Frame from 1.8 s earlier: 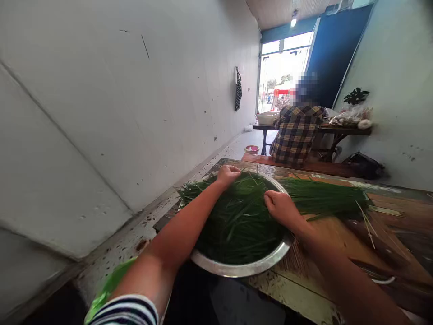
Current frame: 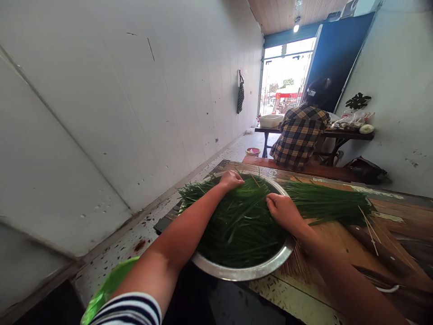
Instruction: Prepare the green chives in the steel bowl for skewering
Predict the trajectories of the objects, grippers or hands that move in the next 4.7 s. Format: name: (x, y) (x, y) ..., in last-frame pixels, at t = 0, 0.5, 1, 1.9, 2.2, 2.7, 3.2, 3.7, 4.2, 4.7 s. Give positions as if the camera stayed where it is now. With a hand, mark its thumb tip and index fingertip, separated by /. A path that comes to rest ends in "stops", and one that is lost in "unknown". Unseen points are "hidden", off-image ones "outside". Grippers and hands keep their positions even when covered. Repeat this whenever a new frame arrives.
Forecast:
left hand: (244, 182)/(243, 183) (244, 176)/(245, 179) (248, 176)/(248, 176) (253, 183)/(254, 182) (246, 176)/(245, 177) (243, 179)/(243, 180) (247, 177)/(246, 175) (247, 177)/(247, 175) (247, 178)/(248, 175) (254, 181)/(254, 182)

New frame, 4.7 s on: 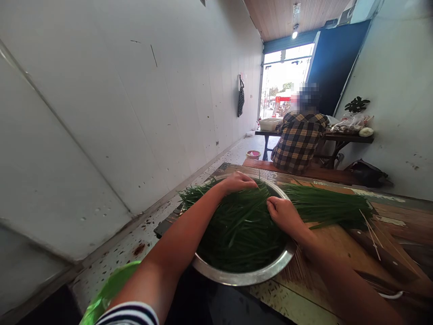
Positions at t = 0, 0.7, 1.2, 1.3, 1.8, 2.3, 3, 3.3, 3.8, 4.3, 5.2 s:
left hand: (254, 185)/(255, 185) (242, 182)/(243, 184) (247, 178)/(247, 179) (247, 178)/(247, 179) (250, 177)/(248, 179) (250, 178)/(250, 180) (253, 185)/(254, 183) (245, 179)/(243, 181) (246, 184)/(245, 185) (244, 182)/(245, 183) (248, 180)/(250, 179)

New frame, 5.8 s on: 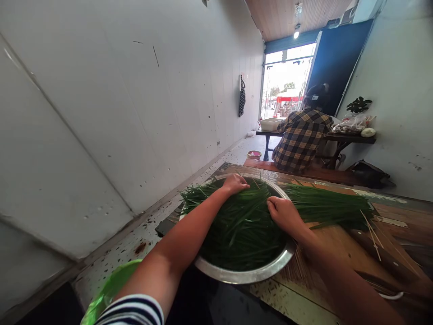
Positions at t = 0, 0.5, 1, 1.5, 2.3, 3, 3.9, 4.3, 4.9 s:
left hand: (249, 187)/(247, 186) (246, 180)/(246, 177) (245, 177)/(246, 176) (249, 179)/(248, 178) (251, 181)/(251, 178) (247, 188)/(246, 188) (249, 179)/(248, 178) (249, 179)/(249, 178) (248, 179)/(246, 180)

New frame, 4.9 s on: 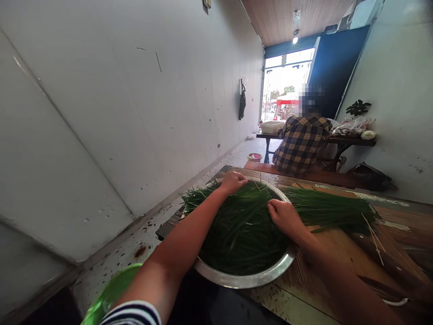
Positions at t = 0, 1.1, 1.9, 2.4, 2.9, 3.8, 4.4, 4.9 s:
left hand: (248, 182)/(247, 183) (245, 185)/(246, 187) (247, 183)/(249, 182) (255, 193)/(257, 193) (249, 189)/(248, 189) (246, 182)/(247, 178) (249, 182)/(248, 183) (249, 181)/(250, 182)

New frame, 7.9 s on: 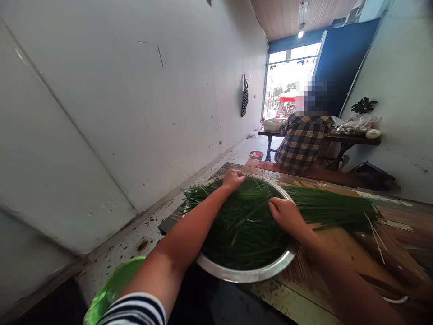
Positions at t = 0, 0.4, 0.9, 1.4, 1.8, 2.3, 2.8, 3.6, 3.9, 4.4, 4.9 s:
left hand: (244, 178)/(245, 177) (252, 179)/(253, 179) (251, 180)/(251, 179) (250, 179)/(249, 180) (250, 178)/(250, 179) (250, 178)/(251, 178) (251, 179)/(252, 177) (244, 184)/(243, 184) (242, 187)/(243, 186) (245, 183)/(248, 179) (253, 179)/(252, 180)

